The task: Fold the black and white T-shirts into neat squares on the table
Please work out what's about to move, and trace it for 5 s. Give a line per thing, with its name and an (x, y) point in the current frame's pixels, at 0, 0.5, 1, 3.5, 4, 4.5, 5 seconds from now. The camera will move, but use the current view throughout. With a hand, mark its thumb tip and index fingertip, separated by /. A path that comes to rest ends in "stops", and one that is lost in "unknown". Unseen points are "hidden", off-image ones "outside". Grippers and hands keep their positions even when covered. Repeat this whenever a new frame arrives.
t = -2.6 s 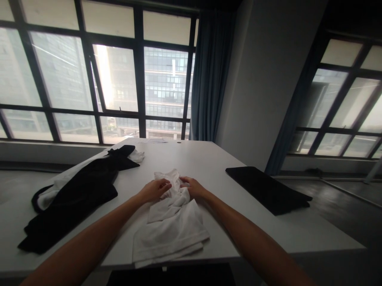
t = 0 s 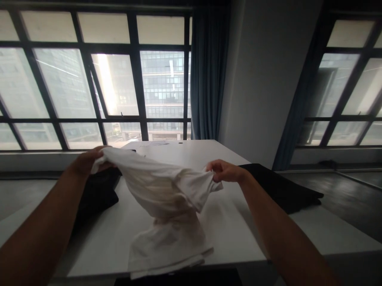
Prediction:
white T-shirt: (167, 203) (177, 189) (178, 182) (171, 204) (176, 203) (174, 194) (175, 183)
left hand: (112, 137)/(114, 145) (169, 175)/(164, 172) (152, 183)/(148, 179) (143, 181)/(140, 179) (150, 181)/(148, 170) (152, 176)/(151, 171) (154, 171)/(153, 169)
right hand: (209, 176)/(205, 171) (215, 169)/(214, 165) (219, 187)/(219, 181) (213, 185)/(214, 178) (198, 173)/(198, 167) (197, 171)/(202, 169) (199, 166)/(200, 165)

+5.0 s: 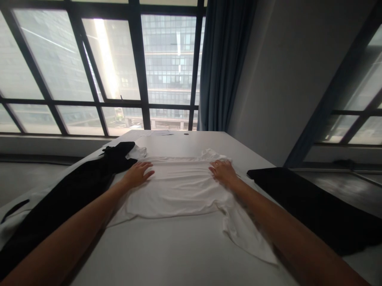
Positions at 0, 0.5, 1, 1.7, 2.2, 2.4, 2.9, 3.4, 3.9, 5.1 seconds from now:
white T-shirt: (180, 188) (184, 191) (184, 190) (185, 189) (184, 190) (185, 188) (186, 195) (188, 190) (189, 191) (187, 195)
left hand: (154, 173)/(154, 169) (126, 217)/(122, 210) (113, 217)/(114, 214) (108, 209)/(113, 204) (111, 201)/(117, 196) (112, 204)/(117, 199) (106, 210)/(110, 209) unknown
right hand: (211, 168)/(211, 165) (257, 217)/(251, 207) (267, 220)/(253, 202) (272, 219)/(257, 207) (262, 227)/(254, 217) (269, 231)/(259, 218) (266, 204)/(270, 200) (250, 184)/(251, 184) (257, 205)/(251, 187) (234, 195)/(230, 182)

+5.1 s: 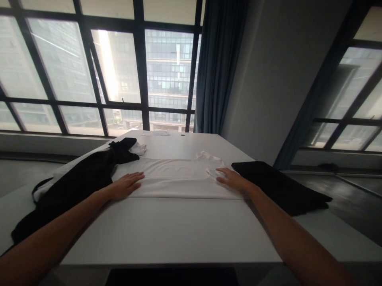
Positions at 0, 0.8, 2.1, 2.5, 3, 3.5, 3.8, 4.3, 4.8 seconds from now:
white T-shirt: (181, 179) (179, 186) (176, 181) (180, 181) (167, 172) (165, 169) (162, 165) (183, 171) (188, 177)
left hand: (140, 182)/(144, 176) (138, 189)/(140, 179) (131, 173)/(132, 173) (143, 179)/(145, 173) (140, 178)/(139, 171) (143, 183)/(142, 171) (145, 183)/(147, 174) (168, 188)/(173, 187) (173, 193)/(177, 188)
right hand: (218, 179)/(216, 170) (217, 173)/(218, 174) (224, 174)/(218, 171) (217, 178)/(222, 169) (197, 164)/(204, 159) (182, 154)/(189, 151) (173, 158)/(178, 155) (199, 175)/(196, 169) (201, 180)/(199, 179)

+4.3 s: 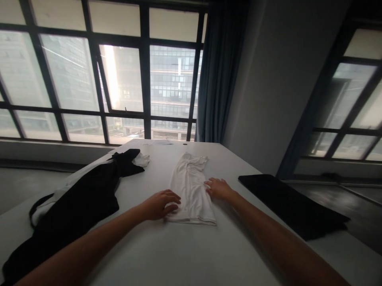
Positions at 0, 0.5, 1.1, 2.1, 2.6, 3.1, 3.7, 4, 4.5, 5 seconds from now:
white T-shirt: (191, 187) (196, 194) (196, 214) (191, 190) (193, 190) (193, 193) (188, 200) (188, 198) (184, 191) (186, 194)
left hand: (177, 208)/(182, 206) (182, 214)/(185, 206) (183, 204)/(180, 208) (187, 162)/(182, 158) (179, 199)/(180, 190) (179, 243)/(182, 228) (165, 235)/(162, 234) (169, 189)/(169, 189) (169, 204)/(170, 194) (171, 224)/(176, 203)
right hand: (207, 190)/(203, 184) (210, 197)/(208, 195) (210, 192)/(210, 194) (207, 201)/(202, 195) (223, 208)/(209, 194) (221, 218)/(211, 210) (215, 229)/(212, 229) (207, 192)/(203, 192) (201, 198)/(201, 190) (202, 194)/(198, 190)

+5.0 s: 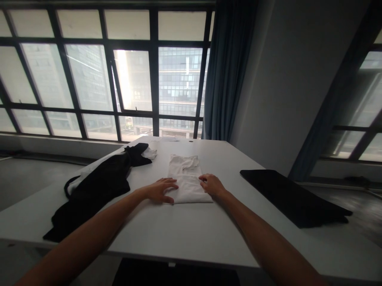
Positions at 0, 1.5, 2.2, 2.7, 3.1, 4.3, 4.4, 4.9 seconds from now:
white T-shirt: (187, 181) (186, 184) (183, 189) (182, 188) (186, 185) (237, 161) stops
left hand: (172, 203)/(178, 188) (170, 194)/(171, 194) (169, 176)/(168, 173) (175, 188)/(174, 179) (172, 188)/(170, 176) (169, 179)/(167, 174) (169, 179)/(167, 173) (164, 173)/(164, 169)
right hand: (202, 182)/(199, 179) (206, 189)/(201, 190) (194, 180)/(196, 171) (187, 188)/(188, 180) (201, 178)/(208, 176) (239, 165)/(245, 166) stops

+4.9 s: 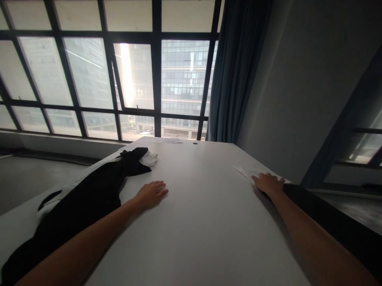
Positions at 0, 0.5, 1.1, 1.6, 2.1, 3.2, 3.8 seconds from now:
black T-shirt: (84, 203) (95, 193) (170, 203) (178, 189) (185, 196) (185, 201) (178, 219)
left hand: (165, 188)/(164, 182) (162, 180)/(161, 173) (158, 202)/(158, 188) (157, 183)/(158, 180) (155, 219)/(163, 198) (156, 209)/(158, 205) (145, 224)/(155, 211)
right hand: (254, 177)/(259, 179) (228, 193)/(230, 189) (233, 202)/(227, 195) (246, 196)/(247, 186) (242, 217)/(236, 194) (246, 207)/(251, 207) (233, 200)/(235, 191)

